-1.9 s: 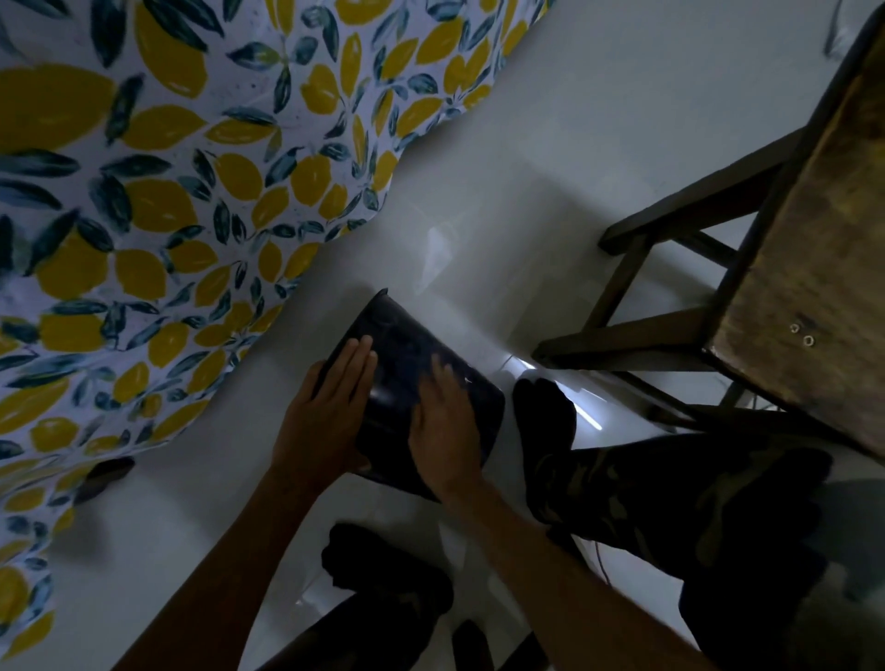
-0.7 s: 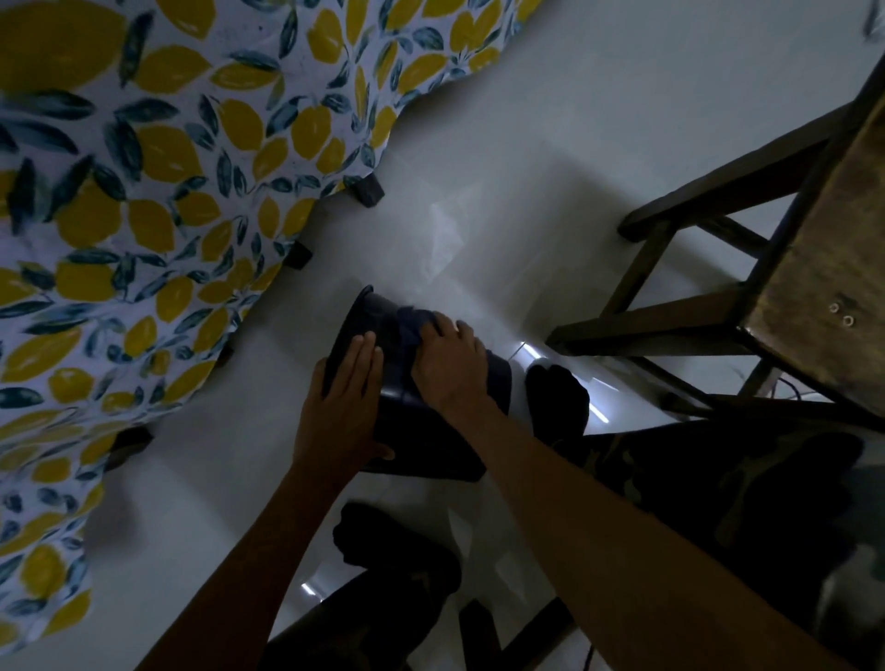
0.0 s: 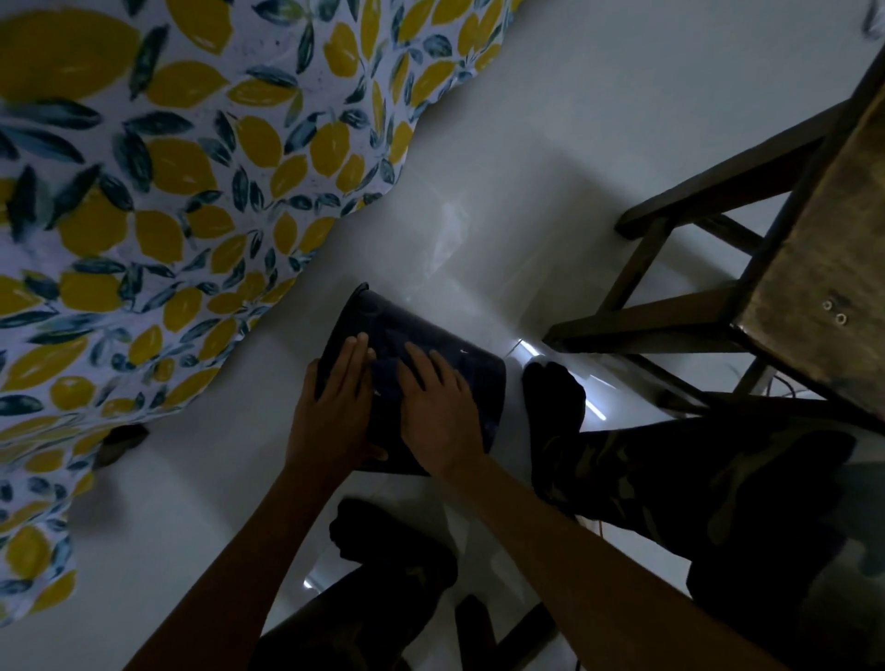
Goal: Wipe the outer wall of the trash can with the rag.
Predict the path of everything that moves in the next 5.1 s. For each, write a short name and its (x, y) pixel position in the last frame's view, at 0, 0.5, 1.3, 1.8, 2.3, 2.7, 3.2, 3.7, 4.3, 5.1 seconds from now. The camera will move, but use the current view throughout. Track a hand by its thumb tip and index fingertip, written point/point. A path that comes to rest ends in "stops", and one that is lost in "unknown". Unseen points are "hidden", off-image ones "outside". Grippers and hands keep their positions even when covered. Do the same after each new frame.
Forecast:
black plastic trash can: (407, 387) (409, 386) (407, 393) (411, 393) (414, 379) (415, 347) (414, 347) (407, 352) (408, 350) (403, 357)
dark blue rag: (419, 367) (464, 331) (451, 382) (457, 384) (470, 376) (447, 391) (446, 370) (409, 321) (412, 311) (401, 309)
left hand: (381, 468)/(354, 363) (379, 461)/(365, 348) (382, 476)/(358, 368) (394, 470)/(370, 371) (416, 426)/(408, 313) (397, 424)/(363, 329) (396, 425)/(367, 312) (398, 424)/(361, 321) (395, 425)/(367, 318) (396, 434)/(360, 332)
right hand: (403, 402)/(403, 363) (469, 344)/(473, 344) (452, 413)/(457, 385) (457, 412)/(463, 388) (471, 396)/(477, 375) (457, 417)/(456, 392) (452, 392)/(454, 357) (413, 349)/(416, 311) (425, 339)/(417, 314) (422, 329)/(405, 310)

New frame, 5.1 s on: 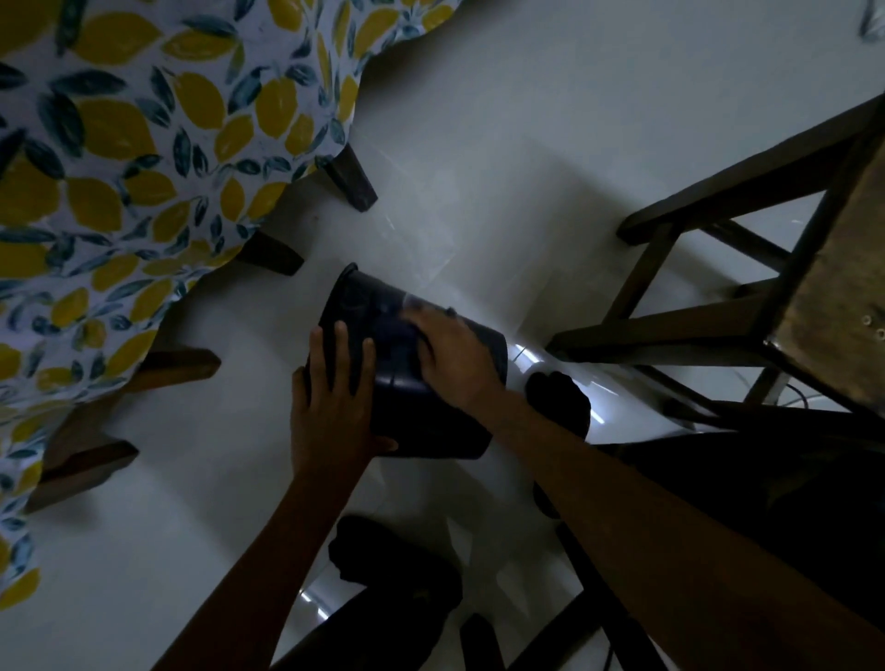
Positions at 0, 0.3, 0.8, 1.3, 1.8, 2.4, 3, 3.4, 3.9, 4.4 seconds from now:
black plastic trash can: (405, 369) (405, 367) (416, 376) (414, 394) (416, 399) (416, 399) (420, 402) (429, 394) (416, 403) (418, 384)
dark blue rag: (402, 320) (377, 320) (428, 277) (403, 331) (382, 331) (409, 378) (413, 306) (407, 320) (456, 354) (493, 350)
left hand: (398, 449)/(360, 344) (399, 440)/(362, 343) (419, 460)/(377, 367) (424, 443)/(349, 344) (425, 457)/(352, 351) (411, 423)/(354, 355) (438, 453)/(377, 343) (445, 399)/(373, 314) (407, 469)/(368, 360) (400, 472)/(384, 355)
right hand: (424, 340)/(406, 320) (401, 347)/(381, 325) (435, 297)/(441, 291) (400, 375)/(385, 330) (389, 358)/(392, 320) (403, 403)/(407, 363) (417, 315)/(422, 316) (419, 331)/(423, 303) (468, 375)/(468, 355) (500, 369)/(500, 356)

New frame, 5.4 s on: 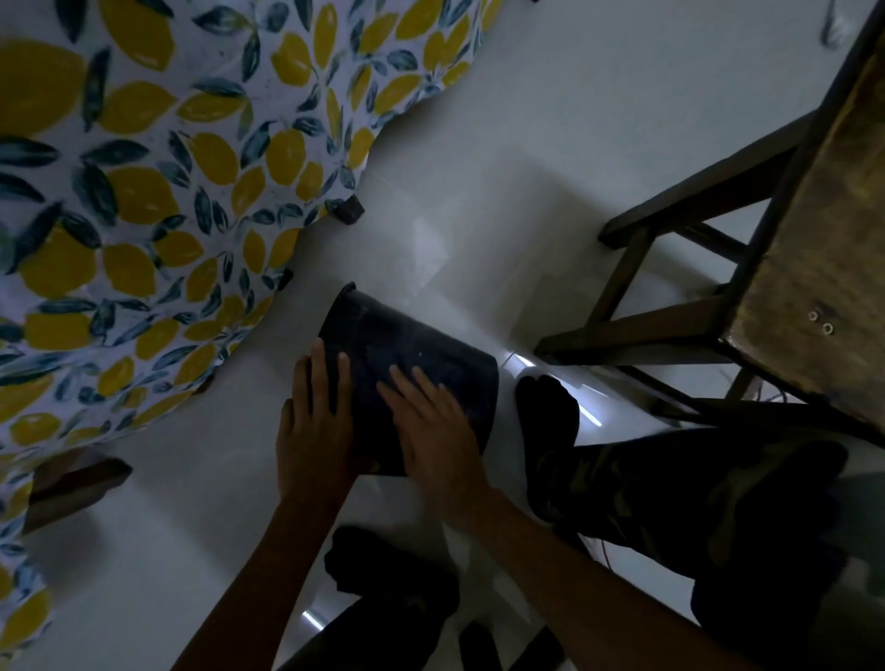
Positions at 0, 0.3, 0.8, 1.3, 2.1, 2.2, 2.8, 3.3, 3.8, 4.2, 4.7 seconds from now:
black plastic trash can: (401, 386) (400, 384) (403, 384) (399, 389) (401, 381) (401, 381) (403, 381) (408, 377) (411, 380) (410, 363) (420, 381)
dark blue rag: (408, 387) (409, 317) (424, 374) (361, 284) (411, 336) (411, 395) (403, 325) (472, 336) (460, 368) (474, 313) (484, 364)
left hand: (380, 455)/(334, 360) (385, 470)/(338, 354) (387, 471)/(339, 362) (388, 472)/(347, 354) (391, 460)/(351, 339) (394, 461)/(350, 345) (390, 460)/(355, 336) (387, 457)/(362, 327) (387, 465)/(363, 337) (410, 454)/(375, 353) (410, 462)/(368, 355)
right hand: (399, 420)/(388, 381) (415, 350)/(416, 323) (427, 407)/(417, 368) (376, 300)/(374, 282) (410, 374)/(400, 350) (411, 420)/(393, 393) (413, 343)/(400, 326) (488, 351)/(478, 334) (457, 391)/(445, 352) (479, 334)/(480, 315) (482, 404)/(480, 372)

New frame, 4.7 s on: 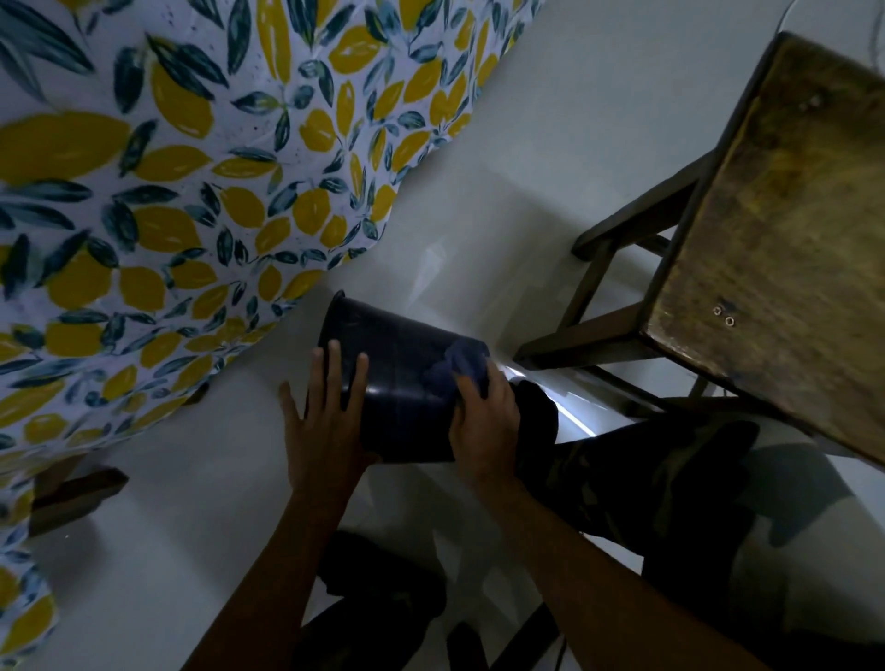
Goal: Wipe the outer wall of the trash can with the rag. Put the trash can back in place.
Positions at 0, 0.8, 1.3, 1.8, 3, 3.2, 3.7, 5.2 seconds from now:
black plastic trash can: (400, 383) (396, 383) (397, 380) (400, 372) (355, 355) (335, 353) (361, 400) (253, 413)
dark blue rag: (460, 368) (421, 368) (459, 335) (442, 319) (437, 318) (435, 319) (460, 331) (352, 339)
left hand: (391, 460)/(352, 359) (386, 461)/(351, 366) (383, 456)/(354, 360) (381, 444)/(360, 338) (376, 414)/(343, 333) (366, 437)/(360, 368) (392, 495)/(401, 458) (283, 467)/(204, 427)
right hand: (459, 405)/(457, 375) (419, 399)/(415, 354) (464, 370)/(467, 341) (446, 340)/(445, 316) (442, 335)/(438, 329) (436, 331)/(428, 332) (441, 359)/(446, 342) (353, 343)/(358, 333)

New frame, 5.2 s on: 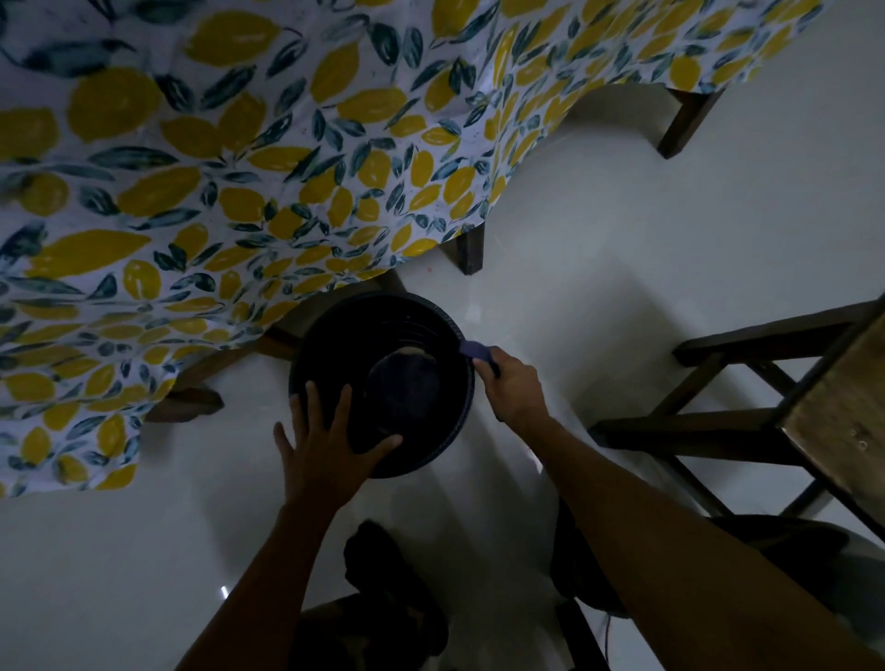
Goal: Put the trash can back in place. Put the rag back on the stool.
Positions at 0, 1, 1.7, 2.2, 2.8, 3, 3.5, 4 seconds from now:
dark blue rag: (478, 354) outside outside outside outside outside outside outside
left hand: (398, 435)/(345, 380) outside outside outside outside outside outside outside
right hand: (480, 357)/(483, 352) outside outside outside outside outside outside outside

